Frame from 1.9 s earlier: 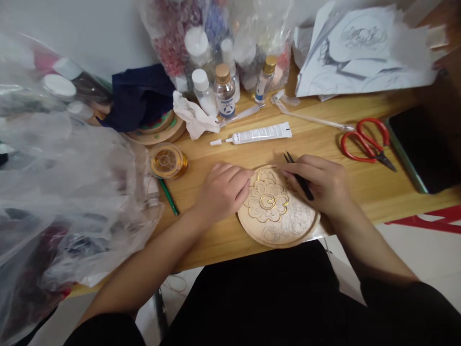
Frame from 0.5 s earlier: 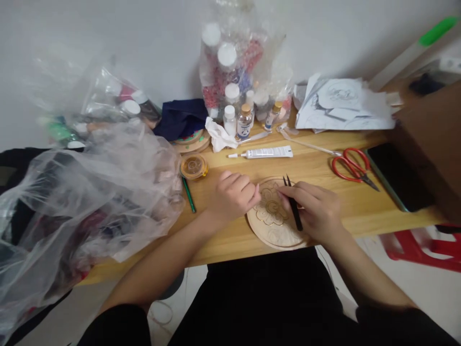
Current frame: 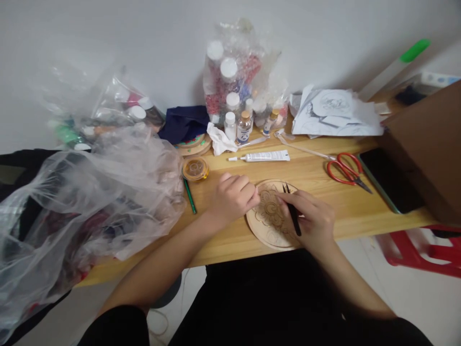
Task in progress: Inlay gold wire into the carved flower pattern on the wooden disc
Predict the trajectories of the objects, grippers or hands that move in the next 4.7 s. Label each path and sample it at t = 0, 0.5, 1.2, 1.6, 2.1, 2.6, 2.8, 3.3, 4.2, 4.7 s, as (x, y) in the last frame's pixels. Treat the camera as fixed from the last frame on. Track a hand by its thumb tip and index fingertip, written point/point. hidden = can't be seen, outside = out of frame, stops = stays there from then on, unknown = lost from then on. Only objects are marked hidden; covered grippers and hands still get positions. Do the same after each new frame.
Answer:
black tweezers: (292, 210) (290, 213) (278, 200) (272, 195) (277, 191) (294, 179) (294, 181) (296, 181) (293, 183) (300, 183)
thin piece of gold wire: hidden hidden hidden hidden hidden hidden hidden (280, 173) (276, 176) (270, 179)
left hand: (255, 186)/(248, 198) (254, 186)/(246, 196) (260, 192)/(252, 195) (260, 196)/(256, 187) (261, 192)/(254, 186) (272, 174)/(264, 188) (277, 173)/(269, 189) (277, 177)/(271, 190) (273, 178)/(268, 193) (263, 186)/(254, 192)
right hand: (281, 201)/(274, 199) (277, 204)/(270, 201) (277, 194)/(260, 192) (271, 189)/(259, 193) (272, 182)/(259, 186) (285, 171)/(274, 173) (286, 172)/(276, 174) (287, 173)/(278, 176) (283, 175)/(274, 179) (285, 178)/(279, 181)

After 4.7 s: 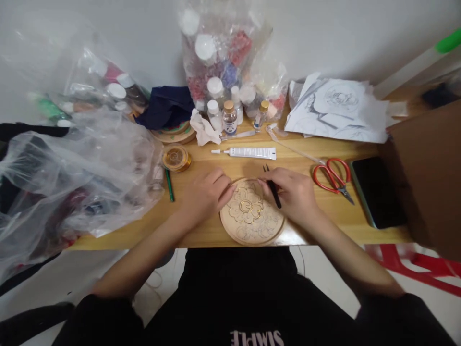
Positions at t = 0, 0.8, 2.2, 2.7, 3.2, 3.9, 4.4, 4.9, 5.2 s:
black tweezers: (273, 187) (271, 195) (277, 195) (278, 187) (276, 187) (276, 188) (276, 185) (277, 209) (303, 199)
wooden disc with flower pattern: (252, 211) (252, 211) (252, 211) (252, 211) (252, 211) (252, 211) (255, 212) (243, 219) (244, 219)
left hand: (236, 186)/(229, 189) (240, 177)/(235, 187) (236, 186)/(236, 188) (235, 186)/(234, 191) (237, 186)/(233, 192) (241, 185)/(230, 193) (239, 188)/(234, 193) (226, 182)/(231, 178) (242, 206)/(243, 196)
right hand: (259, 181)/(254, 182) (260, 187)/(255, 187) (269, 192)/(261, 185) (269, 186)/(264, 182) (268, 185)/(263, 182) (265, 187)/(263, 182) (264, 188)/(261, 180) (264, 208)/(266, 196) (281, 194)/(277, 184)

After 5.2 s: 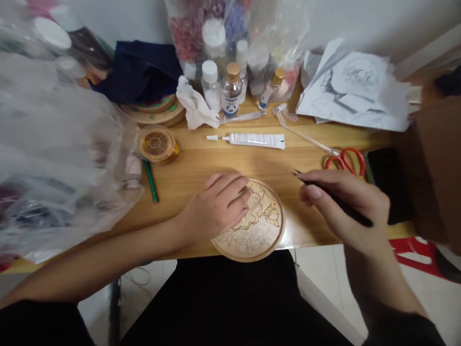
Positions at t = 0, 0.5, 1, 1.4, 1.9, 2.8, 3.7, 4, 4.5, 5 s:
black tweezers: (335, 199) (289, 177) (282, 177) (280, 176) (281, 175) (280, 176) (293, 171) (294, 170) (304, 165) (293, 175)
wooden disc with flower pattern: (247, 219) (250, 213) (249, 214) (249, 214) (249, 214) (249, 214) (250, 214) (250, 212) (252, 219) (267, 211)
thin piece of gold wire: hidden hidden hidden hidden hidden (248, 179) (255, 174) (257, 173) (267, 168) (257, 176)
left hand: (248, 206)/(248, 194) (245, 201)/(250, 189) (245, 200)/(249, 188) (245, 198)/(249, 187) (242, 198)/(248, 188) (237, 196)/(248, 188) (240, 198)/(250, 189) (237, 197)/(249, 191) (235, 186)/(241, 178) (233, 198)/(245, 193)
right hand: (301, 191)/(298, 180) (268, 187)/(261, 181) (264, 188)/(257, 182) (264, 187)/(255, 181) (263, 186)/(256, 180) (261, 185)/(253, 180) (269, 180)/(265, 174) (269, 179)/(265, 174) (275, 171)/(273, 166) (267, 181)/(262, 176)

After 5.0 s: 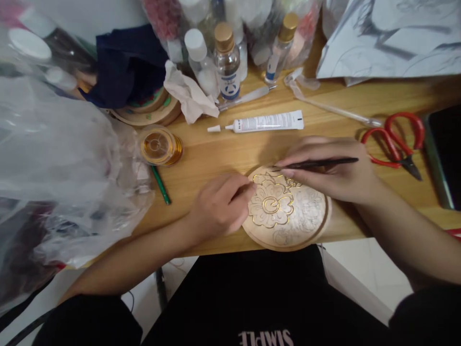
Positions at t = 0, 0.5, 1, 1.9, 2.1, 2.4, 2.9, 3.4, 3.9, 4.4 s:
black tweezers: (316, 164) (291, 175) (286, 174) (283, 190) (279, 190) (279, 190) (286, 188) (285, 183) (286, 185) (294, 189)
wooden disc with flower pattern: (285, 208) (277, 202) (275, 201) (270, 204) (267, 205) (267, 205) (268, 206) (269, 204) (270, 204) (274, 205)
thin piece of gold wire: (269, 170) (257, 172) (254, 171) hidden hidden hidden hidden (257, 169) (258, 169) (265, 170)
right hand: (282, 175)/(275, 170) (267, 184)/(255, 178) (265, 184)/(252, 177) (258, 185)/(253, 179) (256, 184)/(252, 180) (256, 185)/(250, 181) (261, 183)/(255, 178) (261, 183)/(251, 177) (263, 184)/(252, 178) (269, 186)/(258, 179)

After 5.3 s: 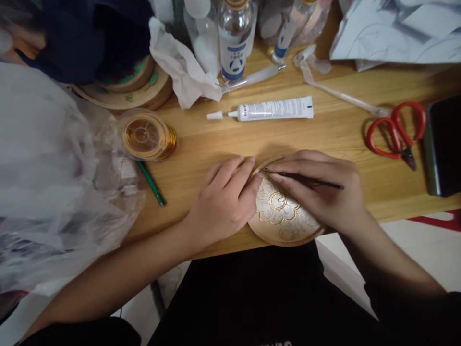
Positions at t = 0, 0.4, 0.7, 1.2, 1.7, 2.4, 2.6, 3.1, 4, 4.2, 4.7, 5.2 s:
black tweezers: (305, 179) (301, 178) (301, 176) (297, 175) (295, 184) (307, 190) (303, 188) (294, 190) (288, 186) (307, 189) (338, 215) (285, 206)
thin piece of gold wire: (270, 163) (265, 166) (264, 168) (261, 168) (264, 168) hidden hidden hidden hidden hidden hidden hidden
left hand: (251, 191)/(260, 176) (252, 191)/(258, 176) (255, 189)/(256, 177) (254, 188)/(257, 176) (253, 190)/(255, 179) (256, 190)/(257, 177) (255, 190)/(257, 177) (255, 191)/(255, 179) (251, 192)/(253, 182) (251, 191)/(255, 178) (252, 191)/(261, 178) (247, 190)/(259, 178)
right hand: (276, 178)/(265, 173) (273, 178)/(262, 175) (273, 182)/(261, 177) (266, 180)/(262, 177) (267, 176)/(261, 177) (276, 180)/(272, 175) (275, 180)/(270, 175) (268, 178)/(263, 175) (264, 178)/(264, 176) (276, 180)/(275, 174) (301, 200)/(302, 183) (270, 199)/(268, 189)

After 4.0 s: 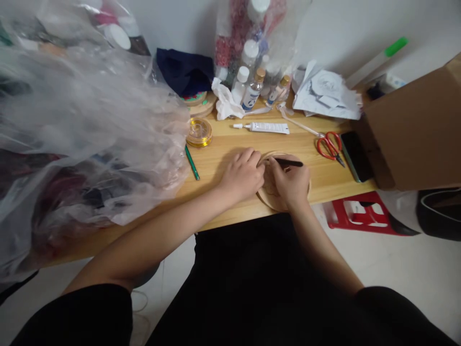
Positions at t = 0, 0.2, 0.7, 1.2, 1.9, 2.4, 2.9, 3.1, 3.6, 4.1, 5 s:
black tweezers: (285, 162) (295, 162) (313, 171) (285, 174) (291, 170) (294, 171) (294, 168) (296, 166) (295, 167) (294, 170) (317, 159)
left hand: (261, 172)/(260, 168) (262, 170)/(262, 165) (263, 169)/(267, 162) (260, 167)/(267, 159) (264, 172)/(266, 162) (263, 172)/(266, 162) (262, 172)/(266, 162) (262, 172)/(267, 161) (263, 170)/(269, 161) (262, 172)/(268, 161) (266, 170)/(270, 154)
right hand: (271, 158)/(269, 160) (278, 158)/(276, 159) (293, 170)/(293, 157) (275, 171)/(274, 165) (281, 171)/(280, 163) (285, 170)/(282, 167) (285, 167)/(285, 164) (286, 165)/(285, 164) (287, 166)/(285, 164) (286, 169)/(283, 167) (297, 159)/(293, 147)

